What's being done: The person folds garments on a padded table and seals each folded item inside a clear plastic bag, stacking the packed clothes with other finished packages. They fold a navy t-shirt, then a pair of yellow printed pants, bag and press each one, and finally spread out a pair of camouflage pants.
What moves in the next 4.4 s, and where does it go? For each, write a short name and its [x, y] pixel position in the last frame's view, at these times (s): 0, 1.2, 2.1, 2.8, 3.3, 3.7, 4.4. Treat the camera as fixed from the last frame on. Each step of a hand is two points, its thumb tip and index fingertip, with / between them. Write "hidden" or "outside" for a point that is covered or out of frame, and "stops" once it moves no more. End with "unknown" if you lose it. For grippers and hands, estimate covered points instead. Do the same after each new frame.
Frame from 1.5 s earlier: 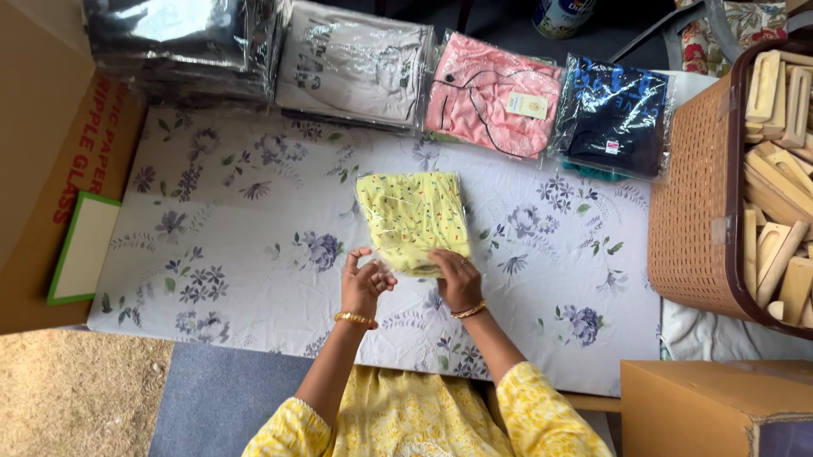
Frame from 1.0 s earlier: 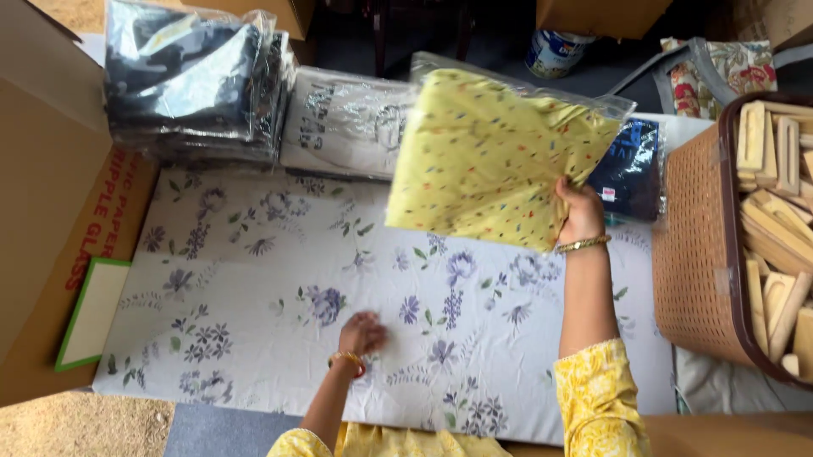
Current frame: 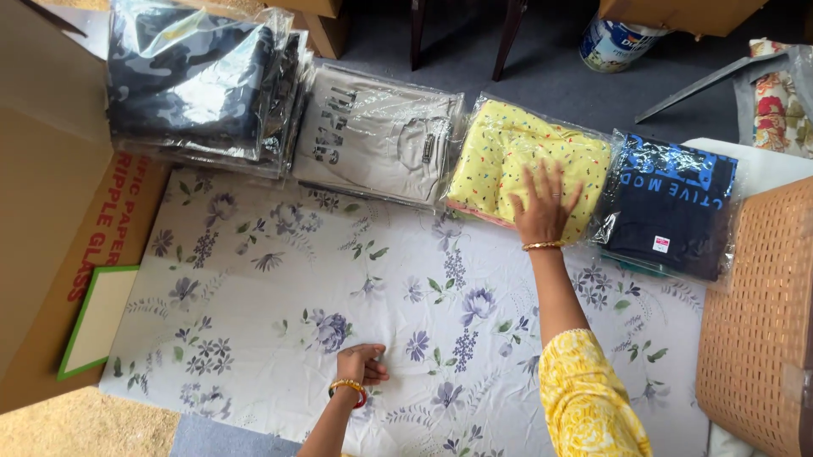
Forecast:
blue camouflage pants: hidden hidden hidden hidden hidden outside [426, 383]
left hand: [373, 350]/[382, 347] outside [35, 221]/[22, 218] unknown
right hand: [517, 194]/[536, 166] [408, 398]/[426, 353] [386, 386]/[407, 349] [369, 388]/[392, 349] [359, 381]/[378, 338] [400, 433]/[417, 368] outside

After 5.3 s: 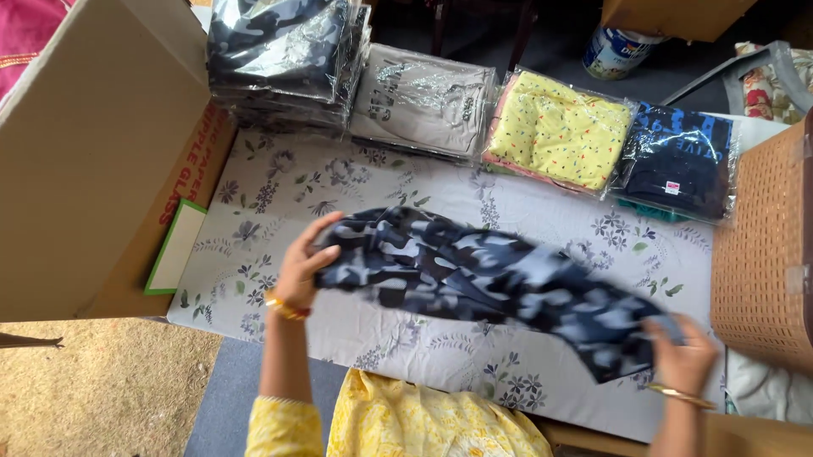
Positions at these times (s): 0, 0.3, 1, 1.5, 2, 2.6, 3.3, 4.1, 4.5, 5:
blue camouflage pants: [483, 275] [469, 284] [457, 273] [392, 271] [417, 273] [440, 174] [462, 249] [439, 269] [419, 278] [404, 294]
left hand: [340, 250]/[340, 218] [331, 228]/[312, 205] [369, 277]/[369, 262] [241, 275]/[233, 264] [255, 249]/[236, 223] [318, 109]/[301, 75] [315, 278]/[295, 265] [299, 301]/[281, 301] [246, 299]/[252, 298] [219, 266]/[232, 261]
right hand: [647, 324]/[660, 319] [634, 261]/[650, 244] [535, 309]/[562, 287] [588, 295]/[593, 290] [497, 316]/[506, 276] [687, 203]/[681, 201] [570, 324]/[584, 308] [603, 334]/[602, 323] [657, 318]/[662, 308] [537, 259]/[540, 251]

